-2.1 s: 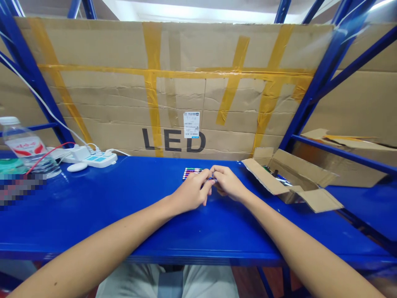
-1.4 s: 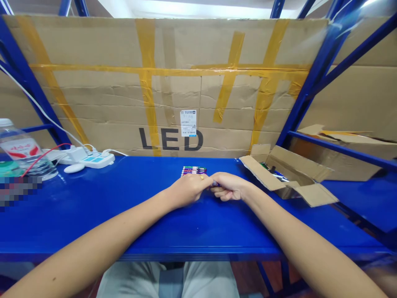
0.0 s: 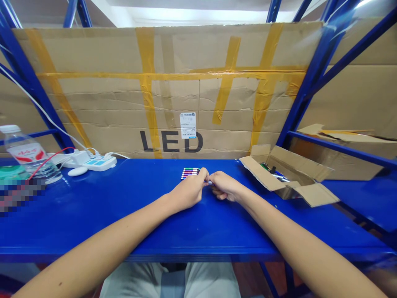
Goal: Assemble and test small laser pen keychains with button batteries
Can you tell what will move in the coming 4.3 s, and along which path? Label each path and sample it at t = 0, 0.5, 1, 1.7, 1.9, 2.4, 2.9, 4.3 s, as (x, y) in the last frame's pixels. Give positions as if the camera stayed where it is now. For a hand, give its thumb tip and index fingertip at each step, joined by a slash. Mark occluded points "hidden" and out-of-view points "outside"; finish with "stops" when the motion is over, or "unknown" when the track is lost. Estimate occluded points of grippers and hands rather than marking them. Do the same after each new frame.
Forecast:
blue laser pen keychain: (209, 182) (210, 182) (210, 179) (209, 168) (209, 167) (206, 169) (204, 178) (206, 172)
left hand: (204, 185)/(208, 182) (200, 186)/(208, 185) (206, 183)/(212, 174) (205, 178)/(205, 177) (207, 179)/(206, 177) (187, 153)/(195, 161) (176, 151)/(194, 159) (202, 172)/(199, 171)
right hand: (204, 182)/(211, 182) (205, 182)/(211, 183) (207, 178)/(210, 179) (205, 170)/(210, 172) (206, 167)/(208, 169) (205, 174)/(205, 172) (205, 186)/(204, 182) (209, 177)/(206, 174)

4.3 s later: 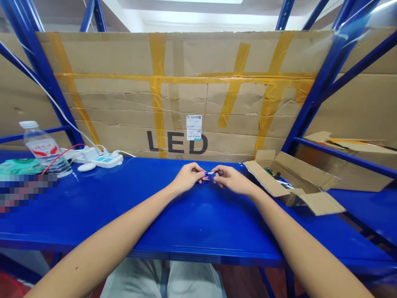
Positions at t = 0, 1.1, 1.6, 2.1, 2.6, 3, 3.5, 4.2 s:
blue laser pen keychain: (210, 174) (210, 179) (210, 177) (207, 175) (212, 178) (211, 182) stops
left hand: (207, 173)/(203, 173) (209, 178)/(208, 183) (209, 177)/(209, 176) (203, 175)/(206, 172) (205, 174)/(206, 177) (200, 187)/(197, 190) (190, 189)/(193, 191) (187, 188)/(193, 189)
right hand: (213, 179)/(210, 176) (214, 178)/(215, 187) (213, 177)/(217, 186) (211, 177)/(213, 184) (213, 180)/(216, 188) (212, 184)/(211, 189) (212, 184)/(214, 190) (218, 185)/(209, 187)

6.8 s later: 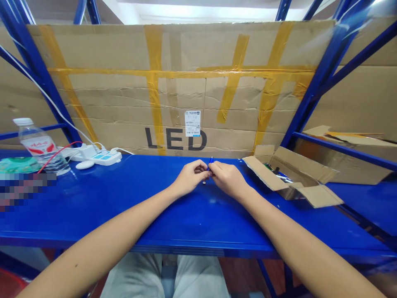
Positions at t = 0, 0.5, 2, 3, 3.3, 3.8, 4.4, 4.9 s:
left hand: (213, 174)/(208, 173) (212, 173)/(208, 170) (209, 175)/(213, 172) (209, 172)/(210, 172) (209, 172)/(209, 171) (210, 176)/(211, 179) (211, 176)/(211, 179) (203, 168)/(205, 169)

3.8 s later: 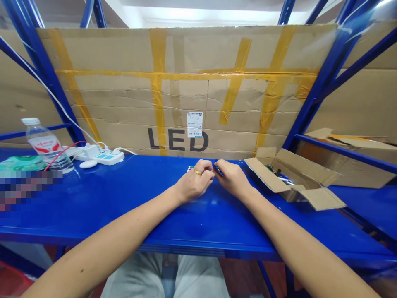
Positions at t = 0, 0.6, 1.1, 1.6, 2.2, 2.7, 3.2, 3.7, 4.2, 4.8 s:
silver button battery: (205, 183) (205, 183) (205, 183) (205, 183) (205, 183) (205, 183) (205, 184) hidden hidden (190, 231)
small dark button battery: hidden hidden hidden (196, 186) (206, 173) hidden hidden hidden hidden hidden
left hand: (212, 177)/(212, 180) (213, 177)/(213, 180) (205, 169)/(207, 170) (193, 185)/(197, 187) (208, 172)/(213, 175) (208, 175)/(208, 175) (206, 185)/(208, 186) (209, 173)/(212, 174) (207, 175)/(211, 170) (208, 175)/(209, 172)
right hand: (216, 168)/(218, 174) (217, 169)/(217, 175) (216, 170)/(217, 170) (214, 175)/(216, 175) (212, 178)/(214, 178) (211, 178)/(210, 177) (215, 177)/(215, 176) (213, 181)/(213, 179) (209, 177)/(212, 177) (205, 176)/(206, 173)

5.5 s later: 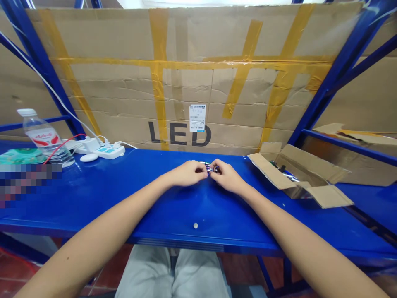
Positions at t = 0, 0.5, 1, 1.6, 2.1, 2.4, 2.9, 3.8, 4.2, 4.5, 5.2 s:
left hand: (207, 175)/(205, 179) (197, 227)/(201, 228) (202, 198)/(202, 202) (205, 183)/(207, 186) (211, 176)/(206, 176) (214, 176)/(212, 172) (208, 172)/(208, 170) (212, 174)/(214, 172) (211, 174)/(209, 175) (210, 168)/(210, 173) (210, 170)/(210, 173)
right hand: (212, 173)/(212, 171) (214, 173)/(213, 170) (214, 174)/(212, 171) (212, 178)/(211, 174) (207, 180)/(210, 175) (207, 172)/(211, 170) (219, 175)/(212, 165) (217, 166)/(219, 169) (216, 170)/(215, 176) stops

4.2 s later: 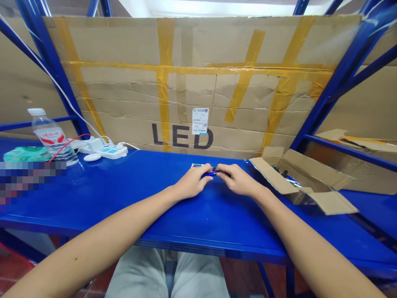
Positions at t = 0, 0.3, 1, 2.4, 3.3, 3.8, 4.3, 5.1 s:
left hand: (212, 177)/(211, 178) (212, 171)/(211, 176) (212, 173)/(212, 175) (209, 172)/(208, 179) (212, 174)/(211, 175) (211, 171)/(209, 181) (211, 174)/(209, 179) (212, 168)/(211, 173)

